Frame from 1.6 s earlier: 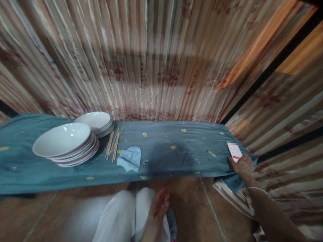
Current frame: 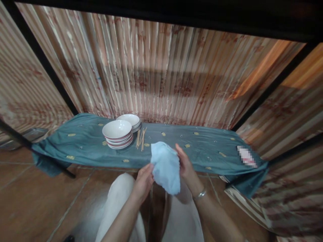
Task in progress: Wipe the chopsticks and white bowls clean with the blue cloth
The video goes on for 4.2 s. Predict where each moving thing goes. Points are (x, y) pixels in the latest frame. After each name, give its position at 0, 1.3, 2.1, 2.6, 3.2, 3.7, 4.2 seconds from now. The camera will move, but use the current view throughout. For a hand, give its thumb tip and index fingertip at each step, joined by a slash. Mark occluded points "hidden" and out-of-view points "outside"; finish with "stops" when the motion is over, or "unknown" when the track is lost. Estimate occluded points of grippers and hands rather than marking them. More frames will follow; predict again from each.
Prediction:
light blue cloth: (166, 167) (174, 175) (164, 156) (165, 153) (167, 151) (168, 145) (168, 143)
pair of wooden chopsticks: (143, 139) (143, 139) (143, 139) (145, 137) (150, 139) (164, 141) (167, 139)
left hand: (152, 164)/(157, 164) (169, 173)/(168, 168) (154, 150)/(153, 150) (144, 147)/(144, 145) (145, 144)/(146, 145) (165, 146)/(164, 149) (166, 148)/(165, 150)
right hand: (173, 148)/(167, 155) (183, 164)/(183, 169) (166, 151)/(164, 151) (168, 149)/(166, 149) (170, 146)/(168, 148) (172, 138)/(168, 141) (168, 142)/(169, 143)

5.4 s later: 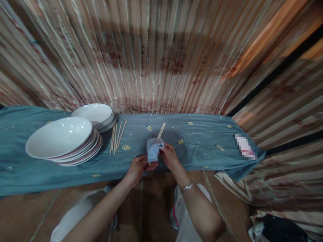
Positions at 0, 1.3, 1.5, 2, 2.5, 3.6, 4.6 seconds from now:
light blue cloth: (154, 150) (161, 146) (154, 150) (158, 148) (168, 141) (153, 152) (169, 141)
pair of wooden chopsticks: (157, 141) (162, 146) (158, 142) (161, 143) (162, 153) (157, 143) (162, 154)
left hand: (152, 156)/(154, 158) (158, 162)/(155, 163) (155, 160)/(153, 159) (155, 160)/(154, 160) (158, 163)/(158, 166) (152, 159)/(152, 162) (159, 164)/(156, 167)
right hand: (156, 146)/(157, 146) (165, 142)/(165, 142) (157, 146)/(157, 147) (161, 143)/(162, 144) (172, 138)/(173, 137) (155, 148)/(155, 148) (174, 138)/(174, 138)

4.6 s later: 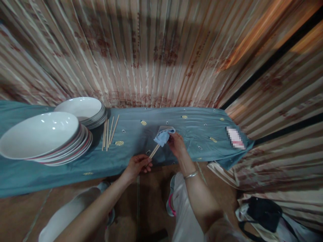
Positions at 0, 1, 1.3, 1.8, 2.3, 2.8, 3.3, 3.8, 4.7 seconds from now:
light blue cloth: (164, 135) (145, 149) (150, 144) (162, 137) (154, 142) (146, 146) (151, 144) (161, 137) (148, 145)
pair of wooden chopsticks: (156, 149) (149, 138) (153, 140) (155, 148) (155, 142) (151, 138) (154, 138) (155, 147) (152, 139)
left hand: (153, 159)/(151, 161) (145, 154)/(145, 154) (148, 155)/(148, 158) (151, 157)/(151, 162) (149, 156)/(151, 160) (146, 155)/(146, 156) (149, 155)/(148, 157) (150, 158)/(150, 161) (146, 155)/(146, 159)
right hand: (168, 132)/(168, 132) (146, 145)/(147, 145) (153, 140)/(153, 140) (166, 133)/(166, 132) (159, 136)/(159, 137) (149, 143)/(149, 143) (154, 139)/(154, 139) (165, 132)/(165, 131) (152, 141)/(151, 141)

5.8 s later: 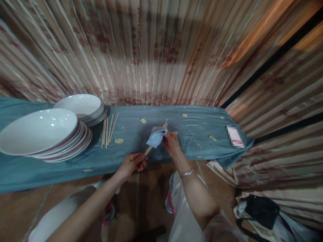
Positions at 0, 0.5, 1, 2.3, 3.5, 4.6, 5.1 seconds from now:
light blue cloth: (156, 137) (161, 134) (155, 138) (138, 162) (137, 167) (137, 175) (139, 168)
pair of wooden chopsticks: (155, 141) (154, 146) (154, 140) (136, 145) (133, 148) (129, 147) (134, 148)
left hand: (147, 155)/(147, 160) (147, 158)/(147, 163) (146, 155)/(146, 161) (135, 141)/(135, 143) (137, 144)/(136, 145) (131, 139)/(131, 140) (138, 145)/(138, 145)
right hand: (162, 132)/(162, 132) (166, 130)/(166, 130) (160, 133)/(160, 134) (137, 156)/(137, 155) (136, 161)/(135, 161) (134, 168)/(135, 169) (137, 159)/(137, 161)

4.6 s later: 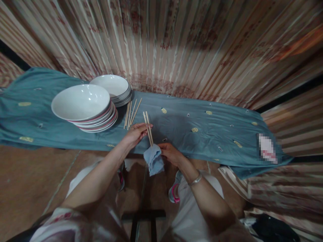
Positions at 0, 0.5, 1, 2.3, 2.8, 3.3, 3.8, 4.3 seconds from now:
light blue cloth: (154, 159) (156, 153) (155, 154) (155, 155) (158, 151) (157, 153) (160, 159) (179, 148)
pair of wooden chopsticks: (149, 132) (155, 134) (153, 135) (156, 134) (159, 133) (154, 128) (149, 127) (161, 135)
left hand: (153, 125)/(153, 126) (159, 132)/(158, 132) (159, 131)/(154, 134) (158, 131)/(157, 131) (162, 134)/(162, 133) (157, 127)/(156, 127) (150, 120)/(148, 119) (162, 128)/(160, 129)
right hand: (153, 153)/(153, 154) (156, 145)/(155, 147) (155, 147)/(154, 147) (156, 147)/(155, 148) (158, 142)/(157, 144) (156, 145)/(156, 147) (159, 151)/(159, 154) (177, 137)/(171, 139)

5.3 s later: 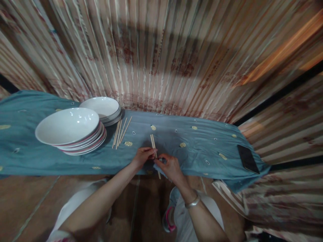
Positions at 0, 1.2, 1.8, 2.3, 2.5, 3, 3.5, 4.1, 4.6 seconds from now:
light blue cloth: (161, 165) (188, 149) (199, 149) (204, 150) (196, 148) (161, 152) (157, 147) stops
pair of wooden chopsticks: (155, 155) (186, 141) (193, 144) stops
pair of wooden chopsticks: (123, 131) (123, 131) (123, 131) (123, 131) (123, 131) (123, 131) (124, 128) (133, 132) (134, 132)
left hand: (158, 150)/(157, 151) (164, 151)/(162, 146) (152, 150)/(150, 145) (146, 149)/(145, 144) (138, 146)/(137, 142) (125, 147)/(125, 140) (126, 144)/(127, 139) (129, 144)/(134, 142) (129, 143)/(134, 139)
right hand: (155, 160)/(155, 160) (184, 140)/(184, 142) (193, 141)/(195, 143) (197, 139)/(201, 143) (191, 135)/(191, 142) (160, 137)/(155, 142) (163, 134)/(154, 137) stops

